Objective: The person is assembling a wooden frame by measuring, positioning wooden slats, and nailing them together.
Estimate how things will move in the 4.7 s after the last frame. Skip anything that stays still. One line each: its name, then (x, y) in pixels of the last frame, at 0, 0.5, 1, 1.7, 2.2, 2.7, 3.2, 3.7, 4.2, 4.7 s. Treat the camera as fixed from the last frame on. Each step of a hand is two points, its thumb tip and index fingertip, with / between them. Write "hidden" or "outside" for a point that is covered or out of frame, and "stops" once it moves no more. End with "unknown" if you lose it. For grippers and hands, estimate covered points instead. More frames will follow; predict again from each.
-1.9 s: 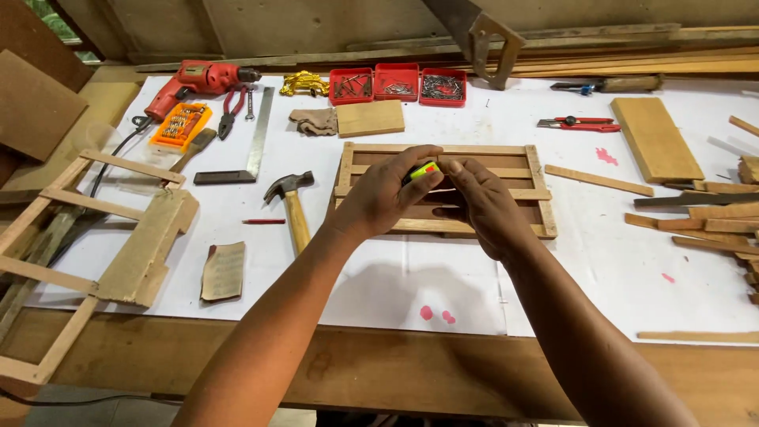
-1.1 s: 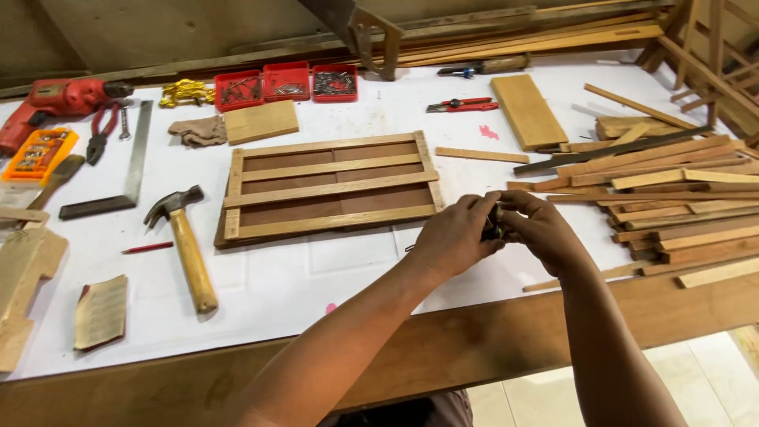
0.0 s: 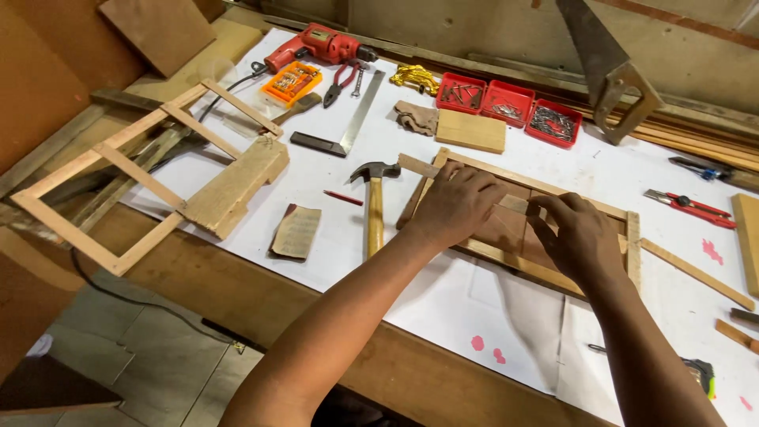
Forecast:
thin wooden slat: (510, 202) (303, 197) (276, 200) (306, 184) (314, 186) (308, 193) stops
wooden block with nails: (237, 185) (237, 185) (287, 176) (301, 173) (297, 173) (287, 174) (276, 170) stops
piece of sandpaper: (295, 231) (295, 231) (295, 231) (295, 231) (295, 231) (295, 231) (337, 208) (300, 173) (289, 179) (280, 144)
left hand: (493, 207)/(502, 190) (285, 173)/(289, 149) (265, 194)/(261, 174) (297, 189)/(291, 167) (293, 189)/(289, 167) (306, 186)/(299, 158) (321, 189)/(323, 173) (309, 171)/(310, 139) (325, 237)/(289, 160) (321, 227)/(309, 188)
right hand: (534, 218)/(534, 204) (299, 208)/(297, 177) (270, 203)/(279, 177) (300, 195)/(304, 171) (308, 194)/(312, 168) (341, 196)/(336, 170) (344, 223)/(353, 210) (329, 176)/(336, 114) (318, 206)/(307, 175) (304, 166)/(300, 143)

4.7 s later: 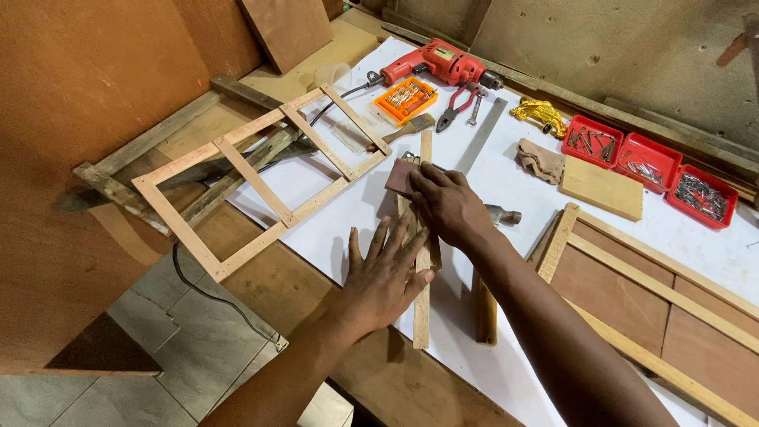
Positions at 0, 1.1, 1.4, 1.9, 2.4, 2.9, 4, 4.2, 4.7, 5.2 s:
thin wooden slat: (423, 240) (421, 217) (402, 209) (400, 214) (404, 209) (395, 211) (409, 207) (397, 212) (408, 209) (392, 210)
piece of sandpaper: (403, 178) (418, 176) (381, 210) (440, 182) (374, 209) (468, 189) (370, 208) (429, 197) (370, 209) (481, 193)
left hand: (428, 276)/(420, 228) (405, 281)/(401, 232) (363, 250)/(364, 224) (360, 233)/(354, 216) (355, 231)/(352, 216) (350, 224)/(347, 209) stops
right hand: (415, 201)/(413, 174) (426, 192)/(427, 171) (394, 236)/(391, 208) (436, 207)/(441, 187) (359, 249)/(373, 209) (432, 220)/(459, 186) (343, 248)/(361, 206) (403, 228)/(422, 196) (346, 248)/(365, 207) (453, 215)/(475, 190)

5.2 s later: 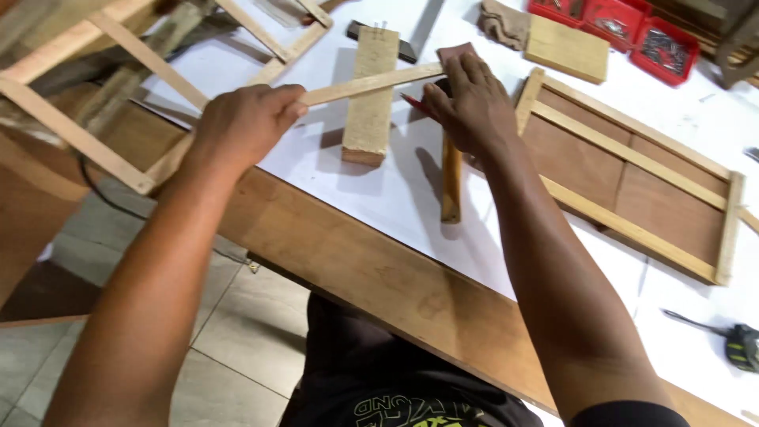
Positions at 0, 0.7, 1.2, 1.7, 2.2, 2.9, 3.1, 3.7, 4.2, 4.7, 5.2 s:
piece of sandpaper: (457, 57) (387, 66) (387, 65) (429, 54) (328, 88) (400, 62) (326, 86) (423, 57) (419, 58) (338, 86) (354, 71)
left hand: (305, 108)/(301, 91) (306, 112)/(302, 96) (310, 110)/(303, 93) (307, 113)/(301, 95) (305, 113)/(303, 98) (309, 109)/(303, 93) (304, 110)/(302, 98) (310, 110)/(302, 97) (307, 112)/(300, 97) (305, 107)/(304, 85) (380, 118)/(367, 72)
right hand: (426, 87)/(449, 55) (361, 113)/(378, 67) (360, 105)/(384, 64) (396, 89)/(417, 60) (303, 137)/(319, 88) (372, 100)/(393, 62) (303, 139)/(314, 88) (394, 87)/(413, 61) (398, 90)/(411, 60) (336, 115)/(337, 95) (387, 82)/(384, 54)

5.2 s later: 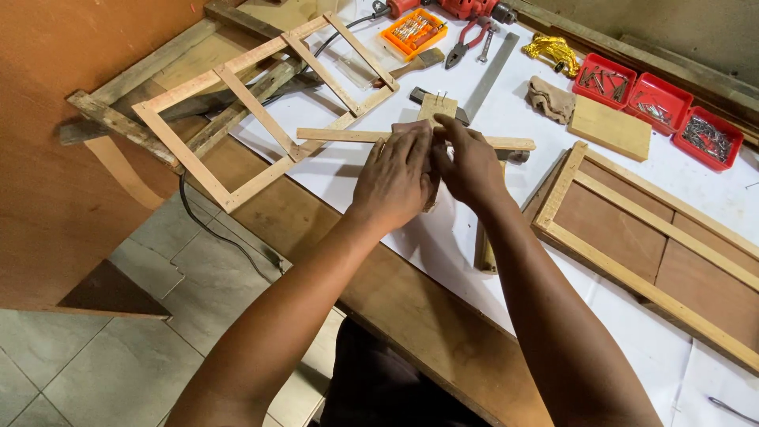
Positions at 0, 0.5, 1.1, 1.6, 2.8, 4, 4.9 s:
piece of sandpaper: (410, 130) (400, 138) (404, 136) (363, 137) (372, 145) (418, 142) (423, 140)
left hand: (427, 172)/(422, 133) (432, 169)/(407, 121) (452, 166)/(414, 121) (417, 161)/(367, 113) (419, 165)/(369, 117) (474, 173)/(422, 122) (480, 177)/(429, 122)
right hand: (437, 142)/(437, 119) (443, 126)/(459, 128) (443, 136)/(455, 136) (447, 124)/(459, 141) (450, 128)/(463, 135) stops

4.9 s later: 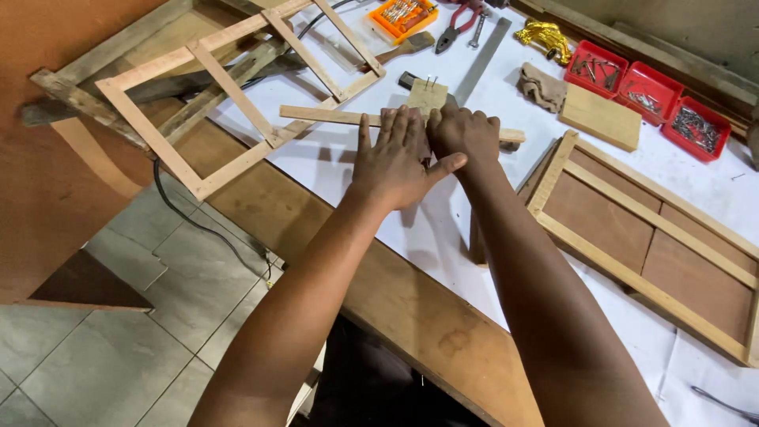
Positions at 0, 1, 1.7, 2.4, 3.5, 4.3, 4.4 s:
piece of sandpaper: (406, 125) (401, 122) (404, 122) (405, 123) (302, 102) (399, 123) (399, 119)
left hand: (463, 163)/(412, 106) (425, 158)/(410, 110) (426, 160)/(419, 115) (421, 155)/(419, 118) (326, 121)/(311, 89) (375, 127)/(367, 94) (374, 128)/(371, 107)
right hand: (438, 114)/(449, 119) (437, 138)/(449, 127) (430, 118)/(438, 125) (429, 119)/(435, 129) (440, 114)/(443, 120) (411, 123)/(410, 109) (389, 157)/(391, 122)

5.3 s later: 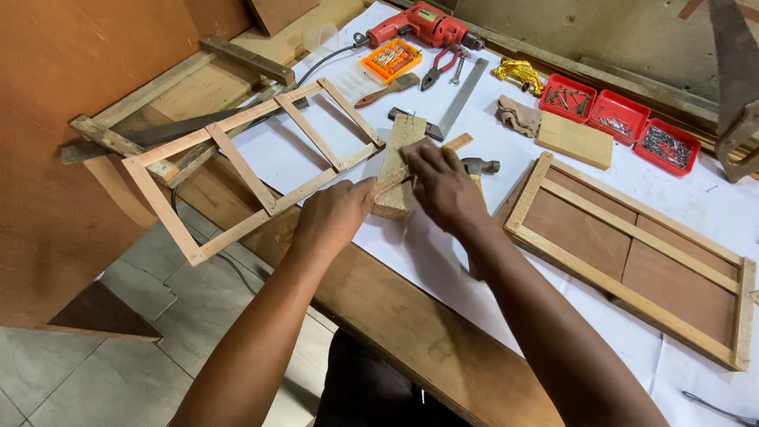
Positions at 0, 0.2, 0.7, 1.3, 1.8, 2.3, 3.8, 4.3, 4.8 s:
piece of sandpaper: (415, 152) (448, 140) (447, 148) (398, 170) (451, 143) (430, 154) (436, 149) (394, 170) (424, 153)
right hand: (411, 181)/(402, 149) (433, 174)/(435, 137) (435, 183)/(430, 156) (409, 219)/(390, 177) (445, 174)/(440, 146) (430, 188)/(419, 162) (437, 167)/(430, 160) (391, 196)/(382, 177) (422, 176)/(414, 163)

